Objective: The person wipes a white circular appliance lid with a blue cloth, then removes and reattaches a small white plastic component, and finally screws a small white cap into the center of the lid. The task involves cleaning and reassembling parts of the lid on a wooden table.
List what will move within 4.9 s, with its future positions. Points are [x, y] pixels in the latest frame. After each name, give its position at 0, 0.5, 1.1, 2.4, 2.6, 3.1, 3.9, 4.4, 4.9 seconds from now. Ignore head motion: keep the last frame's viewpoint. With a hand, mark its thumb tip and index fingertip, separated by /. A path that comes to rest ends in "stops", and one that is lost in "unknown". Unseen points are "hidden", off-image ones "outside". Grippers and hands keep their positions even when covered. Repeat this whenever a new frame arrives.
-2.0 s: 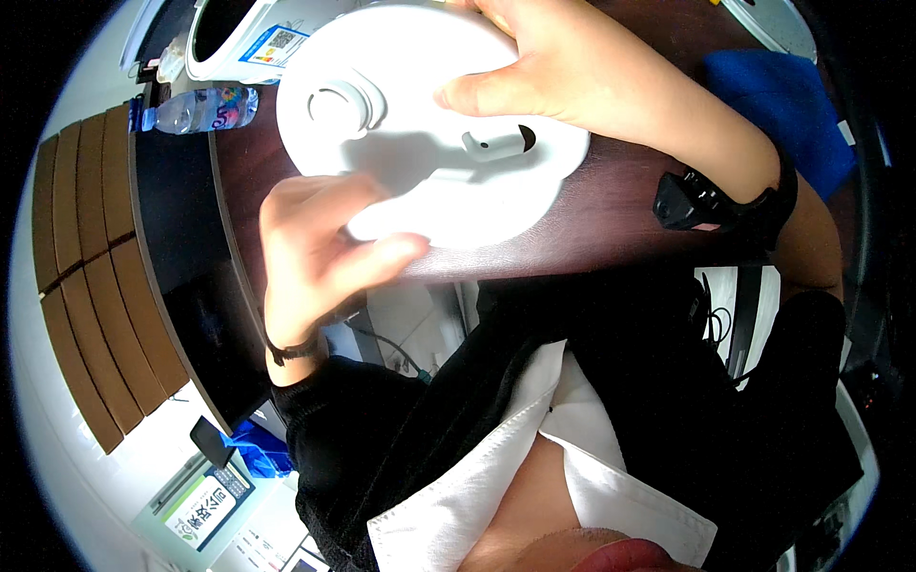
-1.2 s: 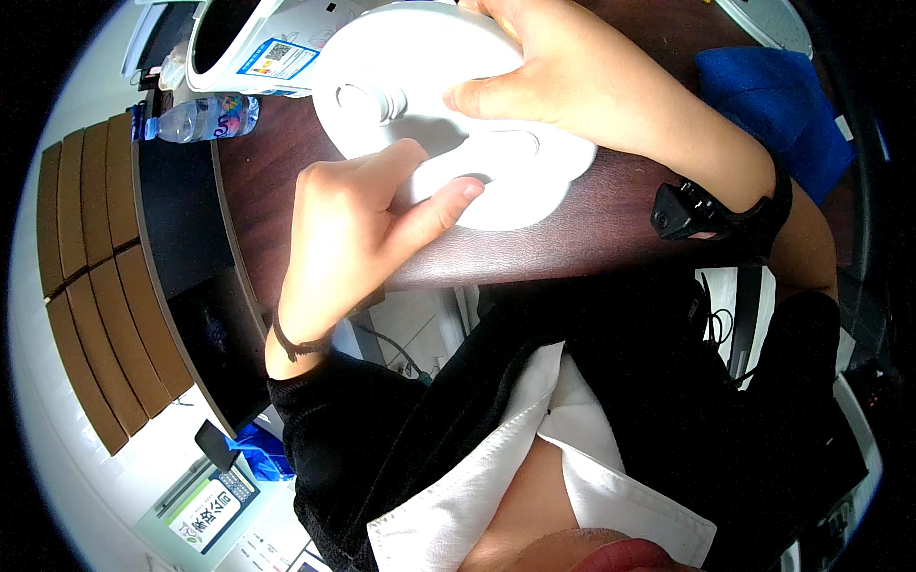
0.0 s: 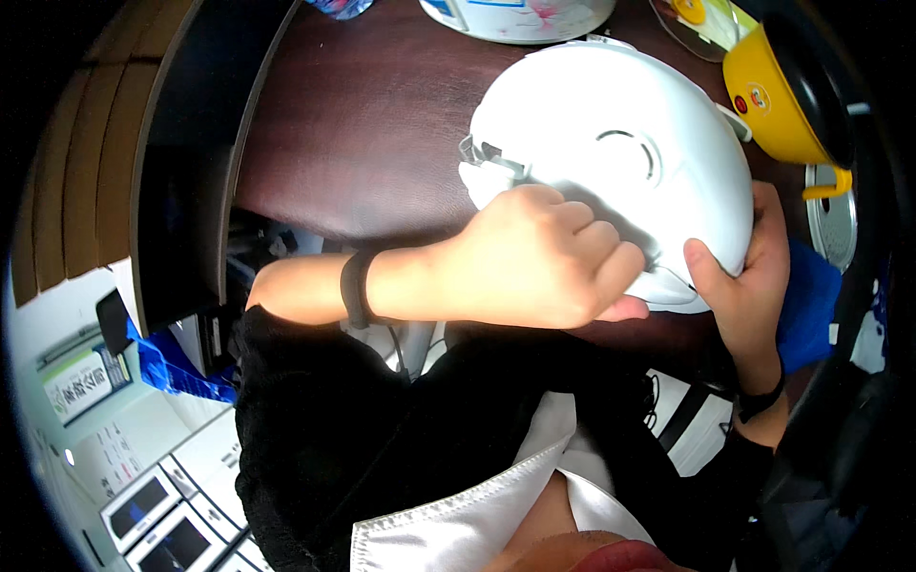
white round rice cooker lid: [613, 174] [624, 175] [628, 184] [679, 194] [685, 184] [599, 163] [613, 190] [636, 203] [625, 188]
white curved plastic lid handle: [572, 236] [585, 243] [594, 247] [583, 234] [583, 219] [552, 220] [550, 234] [535, 286] [476, 309]
left hand: [628, 304]/[582, 265] [649, 331]/[598, 287] [652, 336]/[610, 284] [614, 325]/[591, 275] [608, 327]/[590, 259] [584, 256]/[577, 193] [573, 293]/[523, 228] [553, 378]/[517, 273] [488, 422]/[476, 287]
right hand: [684, 246]/[714, 187] [698, 234]/[726, 184] [698, 250]/[733, 196] [739, 377]/[787, 267] [755, 370]/[810, 272] [721, 173]/[684, 136] [674, 172]/[665, 184] [714, 222]/[687, 216] [700, 308]/[671, 206]

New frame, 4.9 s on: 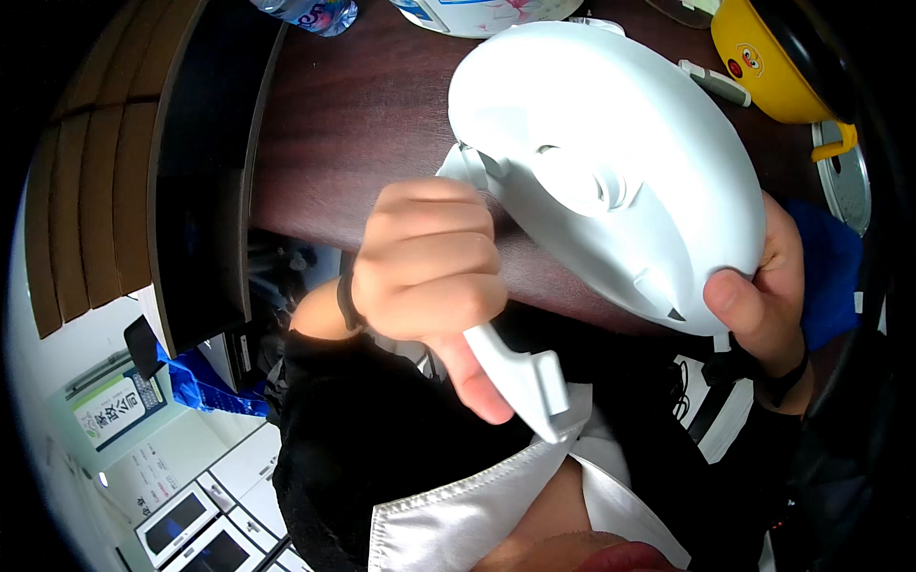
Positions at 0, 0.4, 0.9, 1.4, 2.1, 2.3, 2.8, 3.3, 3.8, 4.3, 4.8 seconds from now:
white round rice cooker lid: [611, 176] [621, 187] [607, 181] [603, 164] [615, 175] [610, 176] [608, 177] [621, 184] [644, 164] [651, 173] [602, 203]
white curved plastic lid handle: [472, 315] [524, 284] [542, 241] [556, 227] [536, 262] [555, 247] [573, 253] [571, 259] [575, 252] [622, 193] [649, 164]
left hand: [491, 426]/[471, 293] [572, 366]/[507, 282] [589, 316]/[538, 251] [587, 293]/[551, 227] [584, 336]/[535, 249] [597, 305]/[539, 237] [618, 316]/[552, 249] [620, 335]/[563, 268] [658, 317]/[590, 278] [695, 292]/[677, 239] [711, 254]/[715, 232]
right hand: [702, 296]/[665, 189] [678, 332]/[681, 253] [665, 289]/[652, 233] [683, 218]/[657, 165] [687, 205]/[654, 163] [679, 208]/[654, 169] [679, 217]/[655, 187] [698, 255]/[658, 174] [739, 236]/[711, 165] [765, 201]/[740, 163] [749, 176]/[750, 144]

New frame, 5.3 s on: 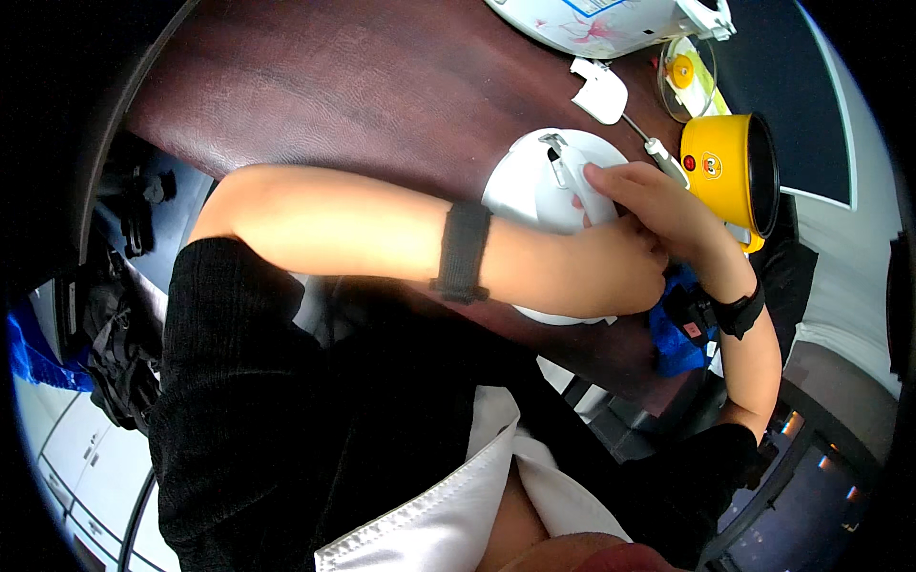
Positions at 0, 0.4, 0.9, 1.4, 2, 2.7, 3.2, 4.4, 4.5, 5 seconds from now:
white round rice cooker lid: [561, 223] [561, 223] [570, 231] [568, 229] [565, 227] [590, 232] [610, 239] [593, 225] [590, 222] [573, 204]
white curved plastic lid handle: [598, 203] [641, 210] [701, 225] [632, 245] [614, 236] [660, 253] [699, 285] [675, 260] [677, 260] [631, 232]
left hand: [631, 287]/[632, 276] [635, 262]/[646, 239] [560, 199]/[535, 125] [559, 188]/[547, 125] [552, 194]/[535, 130] [607, 209]/[596, 128] [646, 235]/[636, 130] [640, 184]/[638, 132] [637, 179]/[635, 128] [648, 151]/[596, 97]
right hand: [581, 172]/[577, 196] [622, 184]/[604, 217] [724, 204]/[680, 231] [617, 188]/[608, 235] [598, 176]/[593, 227] [657, 196]/[631, 238] [693, 209]/[663, 247] [684, 197]/[653, 161] [685, 197]/[657, 158] [620, 158]/[620, 148]

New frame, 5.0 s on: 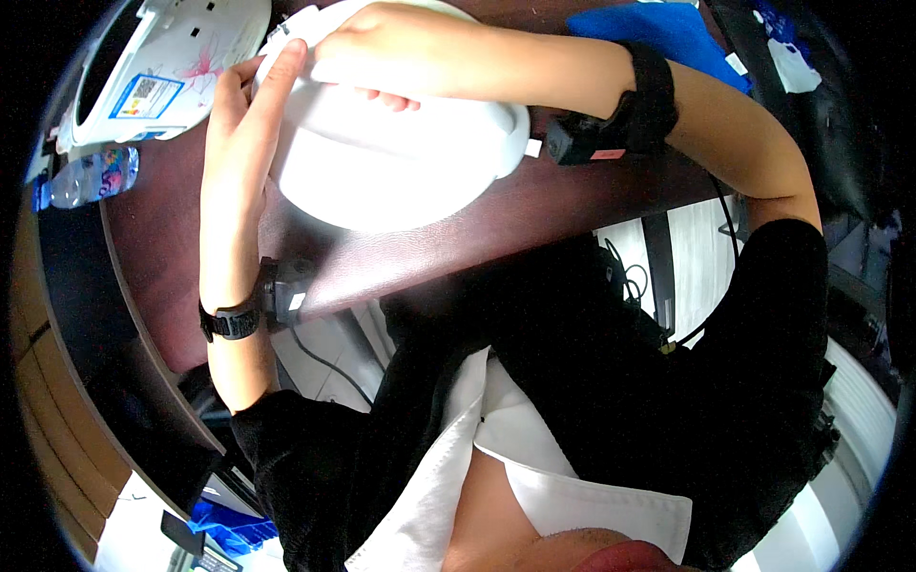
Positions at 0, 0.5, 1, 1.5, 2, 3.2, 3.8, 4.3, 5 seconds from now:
white round rice cooker lid: [389, 114] [360, 133] [358, 131] [369, 129] [385, 136] [339, 145] [289, 109] [251, 87] outside
white curved plastic lid handle: [408, 83] [380, 113] [380, 113] [376, 122] [360, 132] [174, 236] [142, 354] [171, 383] [128, 222]
left hand: [295, 51]/[276, 64] [249, 89]/[255, 96] [247, 107]/[243, 107] [410, 154]/[384, 114] [406, 148]/[370, 131] [101, 302]/[154, 264] [168, 485]/[185, 389] [245, 450]/[232, 370] [291, 323]/[248, 237]
right hand: [313, 73]/[318, 60] [482, 76]/[511, 110] [433, 105]/[459, 95] [420, 100]/[461, 106] [444, 97]/[461, 126] [348, 82]/[364, 63] [349, 64]/outside [416, 154]/[335, 30] [616, 148]/outside

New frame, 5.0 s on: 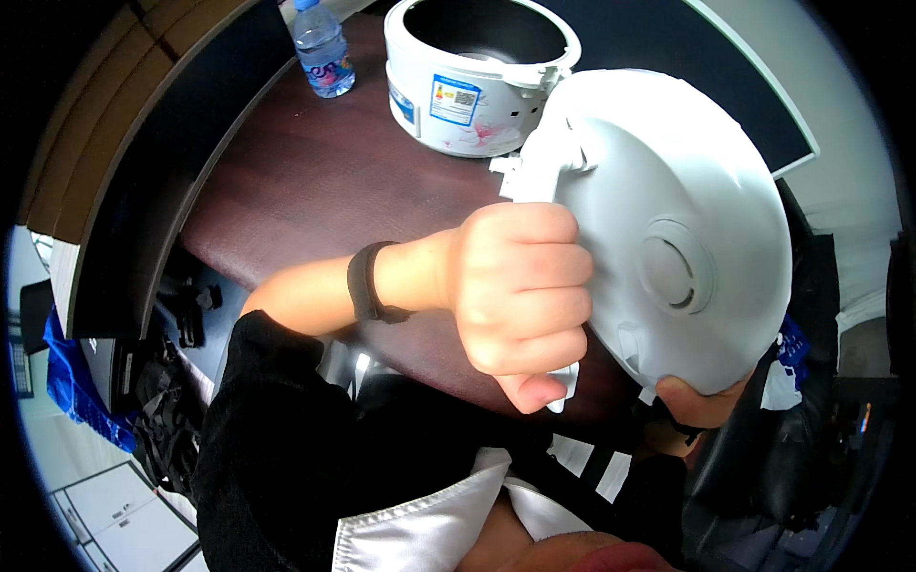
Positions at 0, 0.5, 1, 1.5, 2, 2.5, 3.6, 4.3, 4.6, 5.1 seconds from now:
white round rice cooker lid: [661, 229] [656, 220] [648, 233] [638, 226] [647, 234] [637, 244] [656, 218] [638, 234] [638, 235] [611, 233]
white curved plastic lid handle: [541, 265] [546, 236] [545, 226] [545, 212] [562, 209] [558, 220] [560, 192] [542, 278] [538, 269] [535, 257]
left hand: [564, 379]/[521, 315] [586, 338]/[550, 265] [585, 327]/[580, 228] [569, 295]/[574, 224] [576, 291]/[610, 233] [565, 295]/[603, 237] [611, 262]/[611, 203] [537, 39]/[573, 96] [525, 26]/[568, 76] [630, 130]/[594, 151]
right hand: [644, 395]/[685, 304] [661, 361]/[686, 250] [655, 307]/[675, 203] [633, 264]/[641, 220] [631, 257]/[652, 221] [653, 250]/[656, 213] [652, 307]/[657, 265] [620, 396]/[648, 334] [612, 408]/[620, 344] [633, 286]/[655, 270]

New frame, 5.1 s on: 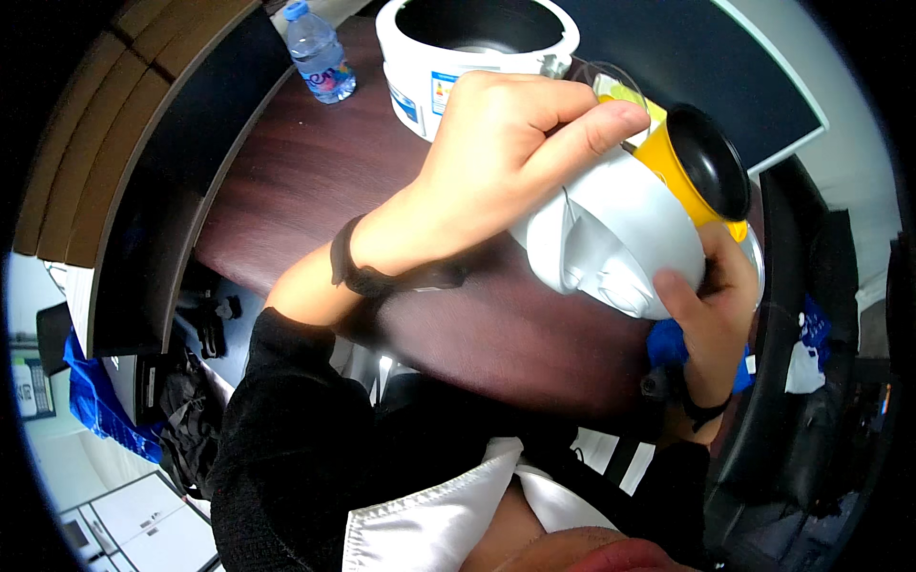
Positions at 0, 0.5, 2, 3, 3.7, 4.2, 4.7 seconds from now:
white round rice cooker lid: [618, 222] [619, 181] [659, 176] [681, 214] [665, 229] [648, 235] [652, 233]
white curved plastic lid handle: [544, 250] [569, 203] [608, 177] [607, 197] [595, 209] [583, 212] [602, 213]
left hand: [627, 110]/[594, 137] [592, 130]/[547, 48] [612, 102]/[595, 206] [653, 147]/[626, 217] [644, 127]/[607, 223] [639, 137]/[609, 217] [644, 139]/[610, 223]
right hand: [646, 275]/[668, 257] [652, 271]/[680, 254] [687, 237]/[698, 236] [644, 313]/[664, 274] [644, 316]/[662, 259] [650, 309]/[648, 254] [633, 332]/[648, 270]

